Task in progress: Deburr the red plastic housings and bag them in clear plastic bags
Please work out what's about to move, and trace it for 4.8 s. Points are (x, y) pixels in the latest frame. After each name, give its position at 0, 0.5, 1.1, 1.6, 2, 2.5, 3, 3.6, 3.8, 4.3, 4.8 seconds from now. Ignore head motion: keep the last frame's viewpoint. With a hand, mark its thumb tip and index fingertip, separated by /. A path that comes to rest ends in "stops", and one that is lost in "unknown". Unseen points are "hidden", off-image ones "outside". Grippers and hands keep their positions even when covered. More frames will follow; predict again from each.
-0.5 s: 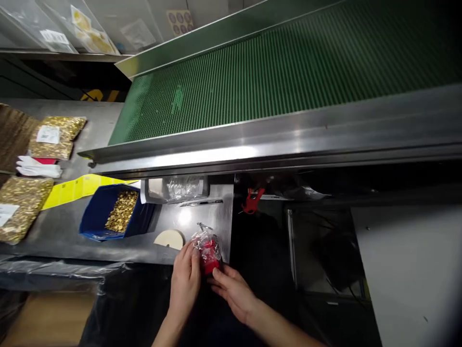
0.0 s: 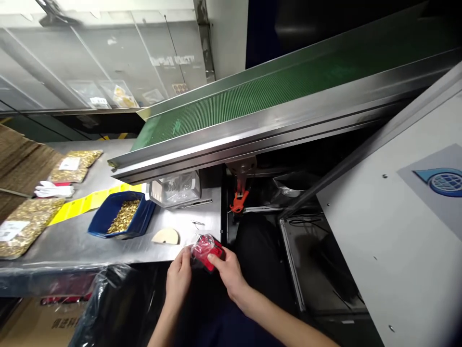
red plastic housing: (209, 253) (218, 250) (219, 273) (230, 256) (227, 270) (237, 250) (232, 258) (207, 263) (205, 260) (209, 278) (207, 302)
clear plastic bag: (203, 248) (191, 262) (202, 253) (210, 240) (206, 251) (226, 230) (221, 238) (196, 254) (194, 249) (202, 266) (201, 305)
left hand: (189, 248)/(194, 247) (183, 262)/(177, 266) (195, 259)/(195, 268) (207, 268)/(210, 264) (210, 268)/(216, 261) (214, 263)/(217, 264) (211, 265)/(208, 263) (192, 264)/(193, 265) (184, 262)/(186, 265) (202, 300)/(201, 269) (189, 298)/(203, 282)
right hand: (208, 256)/(208, 248) (223, 260)/(225, 247) (222, 273)/(220, 264) (226, 265)/(229, 254) (228, 279)/(221, 275) (236, 253)/(234, 245) (232, 260)/(230, 251) (206, 280)/(207, 266) (205, 276)/(205, 265) (207, 282)/(208, 282) (214, 315)/(216, 310)

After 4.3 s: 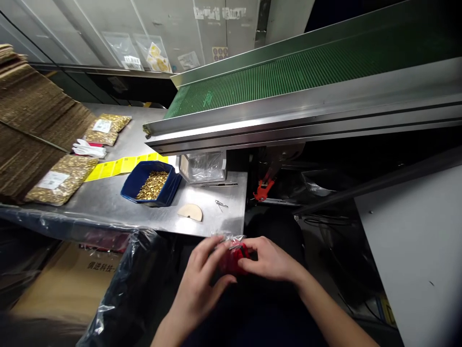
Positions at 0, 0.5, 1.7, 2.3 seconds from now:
red plastic housing: (235, 258) (229, 280) (227, 294) (225, 305)
clear plastic bag: (232, 247) (227, 283) (228, 297) (222, 309)
left hand: (233, 279)/(234, 250) (216, 274)/(225, 260) (222, 283)/(228, 268) (208, 276)/(228, 270)
right hand: (238, 263)/(237, 263) (244, 296)/(241, 291) (239, 273)/(244, 282) (238, 317)/(235, 301)

